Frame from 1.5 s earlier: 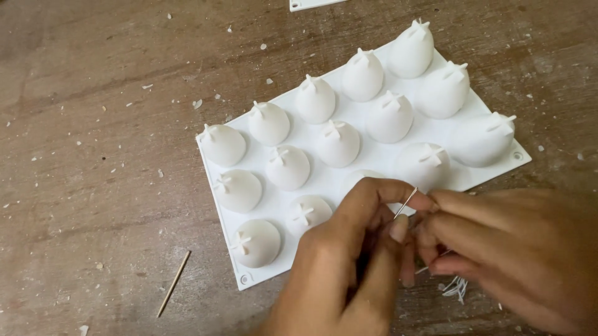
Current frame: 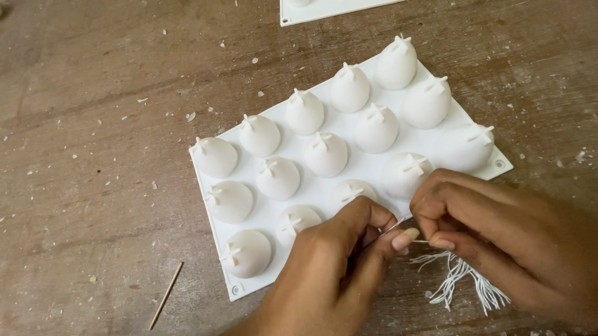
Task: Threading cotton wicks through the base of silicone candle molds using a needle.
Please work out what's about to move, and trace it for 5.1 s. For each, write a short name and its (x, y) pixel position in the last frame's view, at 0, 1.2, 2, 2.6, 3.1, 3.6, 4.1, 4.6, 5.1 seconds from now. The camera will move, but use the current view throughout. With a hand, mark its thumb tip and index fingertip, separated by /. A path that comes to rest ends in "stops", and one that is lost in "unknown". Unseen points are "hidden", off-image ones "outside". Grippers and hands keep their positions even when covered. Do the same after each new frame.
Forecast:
long metal needle: (392, 228) (402, 242) (414, 249) (419, 255) (420, 256) stops
white cotton wick: (422, 242) (416, 265) (429, 237) (431, 245) (431, 247) (431, 248) (431, 249) stops
left hand: (397, 244)/(391, 242) (407, 256)/(395, 250) (423, 259)/(442, 277) (423, 262)/(448, 277) (424, 266)/(448, 271) (422, 267)/(446, 267) (421, 267)/(446, 267) (420, 269)/(438, 273) (400, 277)/(423, 264)
right hand: (435, 242)/(431, 232) (435, 267)/(426, 248) (446, 248)/(445, 234) (447, 252)/(439, 242) (448, 252)/(439, 243) (448, 255)/(440, 244) (446, 258)/(438, 247) (443, 260)/(436, 248) (440, 265)/(429, 246)

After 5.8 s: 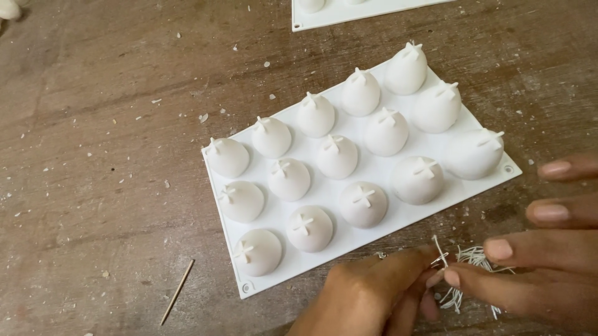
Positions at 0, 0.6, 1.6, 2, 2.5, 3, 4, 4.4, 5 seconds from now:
white silicone mold with pointed cavities: (336, 161) (336, 161) (352, 208) (369, 216) (371, 219) (371, 221) (367, 221) (366, 218) (382, 225)
long metal needle: (435, 261) (432, 266) (486, 138) (481, 142) (471, 164) (464, 173) (430, 176) (435, 179) (423, 166)
white cotton wick: (441, 253) hidden (562, 68) hidden hidden hidden hidden hidden hidden
left hand: (408, 283)/(438, 259) (431, 277)/(438, 255) (376, 292)/(363, 256) (399, 211)/(390, 165) (439, 204)/(423, 175) (441, 207)/(426, 177) (476, 275)/(405, 203) (469, 291)/(427, 222) (450, 263)/(445, 236)
right hand: (481, 301)/(464, 297) (453, 271)/(450, 256) (556, 86)/(553, 91) (562, 86)/(575, 74) (524, 132)/(544, 112) (525, 135)/(549, 114) (447, 181)/(441, 164) (442, 178)/(438, 158) (435, 165)/(426, 149)

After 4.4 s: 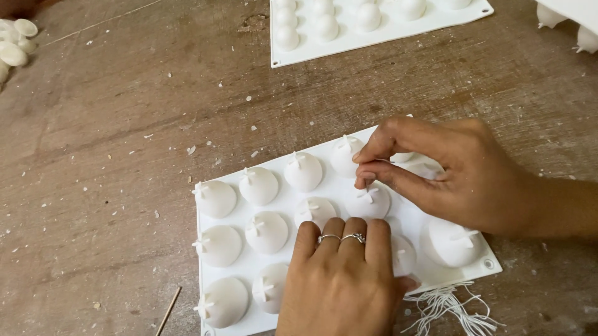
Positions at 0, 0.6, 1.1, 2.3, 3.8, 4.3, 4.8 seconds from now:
white silicone mold with pointed cavities: (320, 222) (320, 225) (325, 205) (294, 175) (314, 208) (323, 196) (323, 200)
long metal needle: (366, 186) (357, 175) (341, 149) hidden hidden hidden hidden
left hand: (408, 283)/(370, 224) (376, 255)/(369, 232) (343, 185)/(336, 189) (269, 144)/(286, 149) (364, 196)/(336, 189) (372, 220)/(359, 206) (368, 217)/(342, 204)
right hand: (372, 185)/(367, 168) (367, 174)/(359, 161) (361, 135)/(344, 138) (386, 280)/(379, 263) (384, 159)/(383, 156) (419, 164)/(419, 159) (418, 178)/(419, 170)

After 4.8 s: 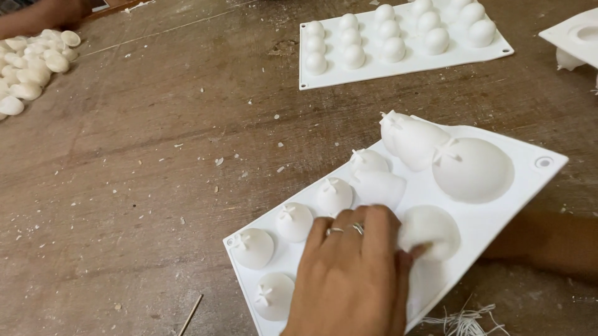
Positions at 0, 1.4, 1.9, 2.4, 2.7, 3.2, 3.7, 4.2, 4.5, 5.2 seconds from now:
long metal needle: hidden (441, 335) (441, 335) (441, 335) (441, 335) (441, 335) (449, 288) (452, 280) (453, 278) (448, 285)
white cotton wick: hidden (444, 251) (456, 270) hidden hidden hidden (461, 286) (517, 231) (482, 255) (480, 258)
left hand: (412, 247)/(385, 232) (424, 262)/(419, 254) (434, 276)/(432, 257) (420, 275)/(424, 257) (439, 298)/(422, 252) (386, 293)/(388, 240) (441, 308)/(434, 264) (441, 298)/(449, 294) (443, 302)/(449, 294) (443, 309)/(451, 300)
right hand: (443, 208)/(444, 200) (466, 259)/(463, 243) (452, 296)/(430, 231) (462, 278)/(446, 268) (471, 297)/(466, 288) (473, 293)/(472, 288) (494, 288)/(455, 262) (484, 256)/(477, 248) (471, 278)/(461, 271) (473, 278)/(455, 273)

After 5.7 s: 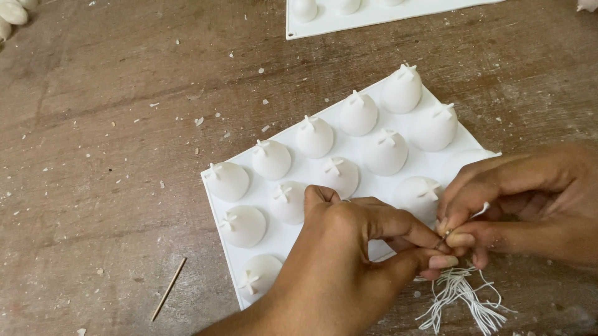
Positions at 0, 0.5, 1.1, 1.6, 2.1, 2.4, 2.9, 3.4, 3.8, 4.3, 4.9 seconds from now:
white silicone mold with pointed cavities: (337, 180) (337, 180) (337, 180) (337, 180) (334, 198) (338, 202) (335, 205) (337, 203) (335, 203) (350, 209) (364, 206)
long metal needle: (440, 243) (433, 246) (431, 246) (434, 235) (462, 142) (420, 149) (411, 157) (411, 155) (392, 163) (387, 153) (372, 140)
white cotton wick: (477, 213) (476, 223) (456, 235) (463, 220) (517, 104) (462, 111) (486, 115) (486, 115) (411, 143) (388, 119) hidden
left hand: (431, 269)/(442, 262) (422, 269)/(433, 261) (417, 266)/(430, 258) (419, 261)/(429, 234) (368, 270)/(353, 258) (386, 199)/(365, 169) (375, 199)/(380, 172) (374, 195)/(381, 170) (404, 221)/(370, 163) (431, 245)/(424, 223) (400, 196)/(398, 176)
right hand: (463, 237)/(448, 233) (457, 240)/(442, 237) (465, 262)/(450, 269) (457, 234)/(455, 224) (524, 99)/(525, 100) (481, 101)/(493, 96) (464, 107)/(479, 95) (465, 118)/(475, 103) (402, 162)/(397, 147) (394, 140)/(379, 121) (392, 120)/(373, 127)

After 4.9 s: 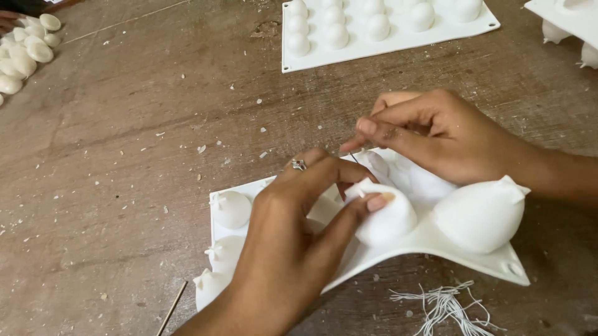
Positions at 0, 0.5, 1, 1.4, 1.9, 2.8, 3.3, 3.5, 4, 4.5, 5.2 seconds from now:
white silicone mold with pointed cavities: (341, 217) (301, 169) (311, 173) (299, 179) (340, 228) (315, 198) (300, 186) (298, 190) (296, 195) stops
long metal needle: (354, 158) (356, 169) (357, 182) hidden hidden (383, 307) (383, 307) (383, 307) hidden hidden (376, 241)
white cotton wick: hidden hidden hidden hidden hidden hidden hidden hidden hidden (410, 229) (417, 247)
left hand: (373, 207)/(373, 190) (285, 146)/(295, 149) (286, 158)/(296, 150) (274, 156)/(268, 154) (393, 257)/(389, 234) (361, 218)/(365, 186) (365, 214)/(373, 177) (369, 221)/(375, 187) (375, 254)/(386, 192) (397, 256)/(402, 226) (386, 263)/(392, 253)
right hand: (370, 139)/(355, 146) (434, 105)/(423, 74) (386, 202)/(372, 193) (424, 332)/(410, 308) unknown

